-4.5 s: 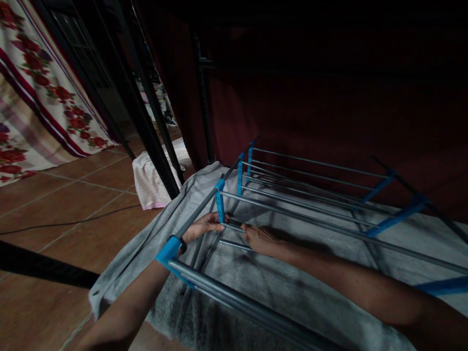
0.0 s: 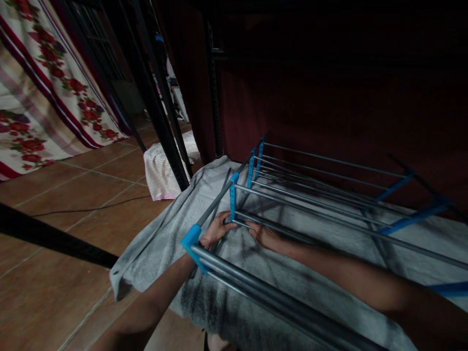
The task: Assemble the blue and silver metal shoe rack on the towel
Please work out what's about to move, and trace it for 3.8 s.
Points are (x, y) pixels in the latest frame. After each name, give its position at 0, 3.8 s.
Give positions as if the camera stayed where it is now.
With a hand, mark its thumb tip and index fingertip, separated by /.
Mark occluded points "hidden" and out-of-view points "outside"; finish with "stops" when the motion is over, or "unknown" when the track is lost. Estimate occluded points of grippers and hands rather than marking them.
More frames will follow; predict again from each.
left hand: (237, 224)/(237, 216) (234, 209)/(236, 204)
right hand: (250, 231)/(244, 224) outside

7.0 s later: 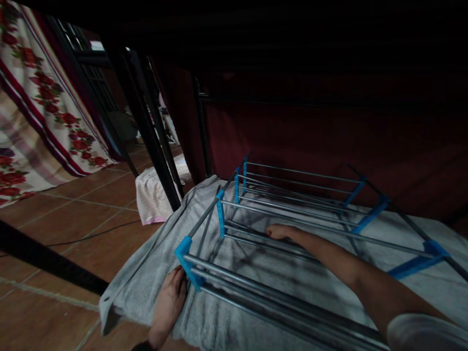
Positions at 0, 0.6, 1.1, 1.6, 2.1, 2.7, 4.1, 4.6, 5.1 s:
blue and silver metal shoe rack: (298, 234) (297, 239) (300, 242) (299, 242) (300, 242) (300, 242) hidden hidden (284, 224)
right hand: (271, 241)/(270, 240) (271, 230)/(269, 231) (282, 242)/(279, 243) stops

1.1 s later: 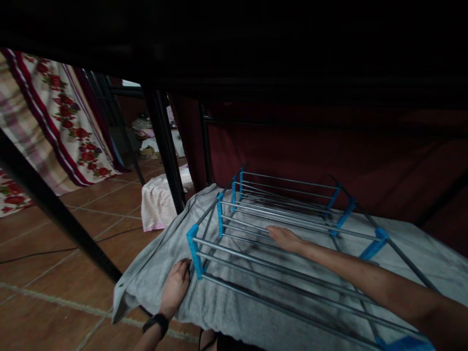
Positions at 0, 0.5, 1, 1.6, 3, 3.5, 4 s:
blue and silver metal shoe rack: (285, 236) (285, 236) (285, 236) (285, 236) hidden hidden (273, 223)

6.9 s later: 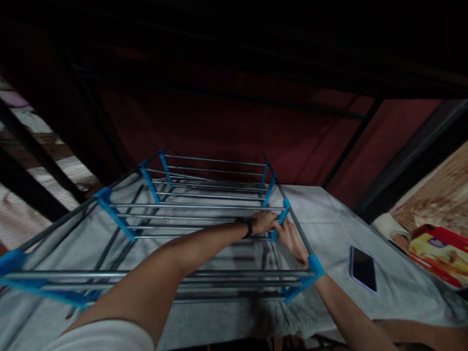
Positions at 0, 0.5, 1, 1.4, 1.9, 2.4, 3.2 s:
left hand: (281, 226)/(278, 224) (215, 253)/(226, 247) (86, 194)/(95, 193) (115, 187)/(120, 198) stops

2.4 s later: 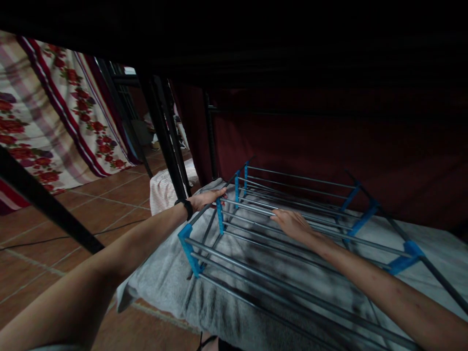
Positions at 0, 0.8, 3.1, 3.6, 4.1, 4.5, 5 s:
blue and silver metal shoe rack: (292, 236) (289, 236) (278, 227) stops
left hand: (228, 189)/(227, 197) (229, 188)/(227, 197) (341, 200)/(346, 205) (372, 209)/(368, 209) stops
right hand: (273, 217)/(274, 220) (272, 216)/(273, 218) (368, 206)/(364, 204) (367, 207)/(364, 205) (371, 211)/(366, 207) (367, 209)/(365, 206) (366, 208)/(363, 205)

